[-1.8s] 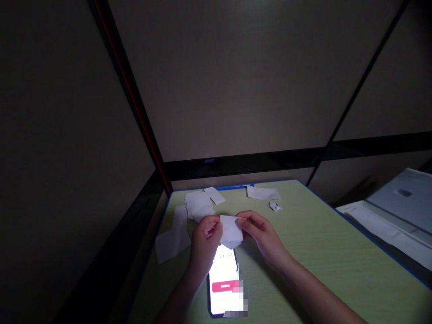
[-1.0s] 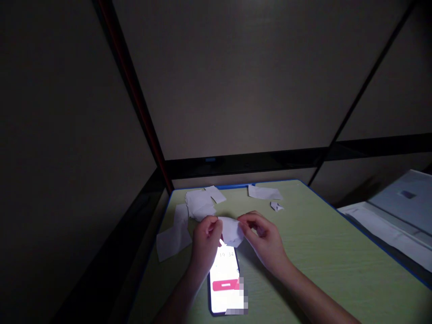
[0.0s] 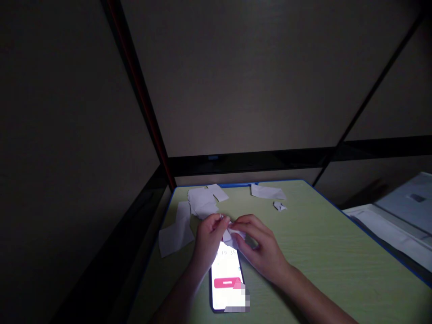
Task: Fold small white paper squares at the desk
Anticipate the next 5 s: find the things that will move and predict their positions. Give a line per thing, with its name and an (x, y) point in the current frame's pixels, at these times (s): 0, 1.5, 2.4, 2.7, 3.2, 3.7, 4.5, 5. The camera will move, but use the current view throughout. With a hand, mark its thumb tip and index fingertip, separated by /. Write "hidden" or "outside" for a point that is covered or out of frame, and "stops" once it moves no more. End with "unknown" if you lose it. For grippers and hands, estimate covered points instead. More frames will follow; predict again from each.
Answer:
creased white paper strip: (232, 235) (244, 225) (240, 221) (240, 221) (244, 222) (242, 220) (236, 218) (236, 218)
left hand: (229, 218)/(228, 227) (239, 231)/(239, 236) (229, 221)/(229, 223) (228, 221)/(227, 220) (225, 225)/(227, 219) (223, 217)/(223, 215) (216, 212)/(216, 215) (218, 213)/(212, 205)
right hand: (238, 237)/(230, 230) (251, 215)/(252, 220) (246, 212)/(245, 219) (245, 213)/(245, 219) (251, 209)/(249, 216) (254, 208)/(252, 214) (249, 210)/(253, 223) (250, 208)/(253, 221)

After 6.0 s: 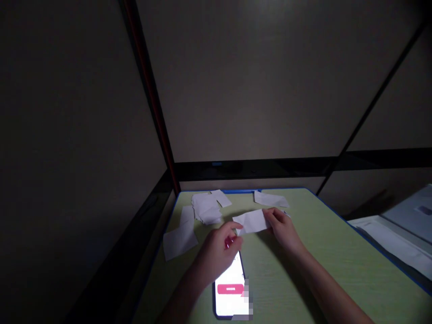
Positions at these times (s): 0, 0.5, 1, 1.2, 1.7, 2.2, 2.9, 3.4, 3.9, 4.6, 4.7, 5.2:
white paper square: (180, 242) (180, 242) (180, 242) (180, 239) (194, 231) (239, 219) (237, 228) (235, 229) (206, 199) (204, 204) (203, 207) (200, 202)
right hand: (264, 209)/(267, 220) (266, 217)/(267, 221) (268, 214)/(267, 215) (267, 213)/(266, 213) (255, 217)/(251, 214) (248, 220)/(251, 230) (245, 224)/(247, 229) (246, 224)/(245, 227) (245, 230)/(239, 227) unknown

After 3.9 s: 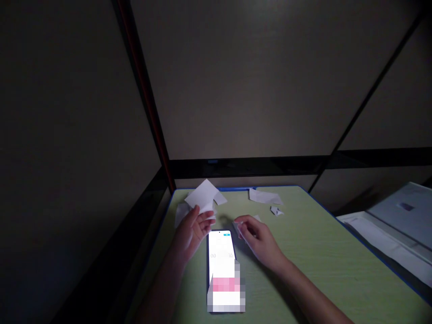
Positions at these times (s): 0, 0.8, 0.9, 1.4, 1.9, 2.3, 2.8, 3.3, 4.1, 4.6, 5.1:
left hand: (200, 207)/(202, 215) (187, 205)/(201, 205) (190, 204)/(199, 204) (192, 205)/(190, 201) (192, 204)/(193, 204) (189, 205)/(190, 205) (191, 205)/(192, 204) (190, 202)/(190, 210) stops

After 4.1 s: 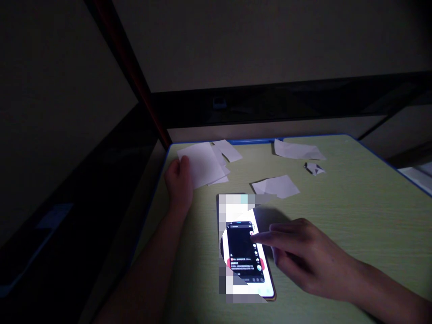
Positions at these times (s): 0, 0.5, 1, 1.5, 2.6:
right hand: (274, 252)/(251, 247) (272, 256)/(253, 256) (271, 256)/(249, 251) (272, 249)/(249, 239) (271, 244)/(244, 232)

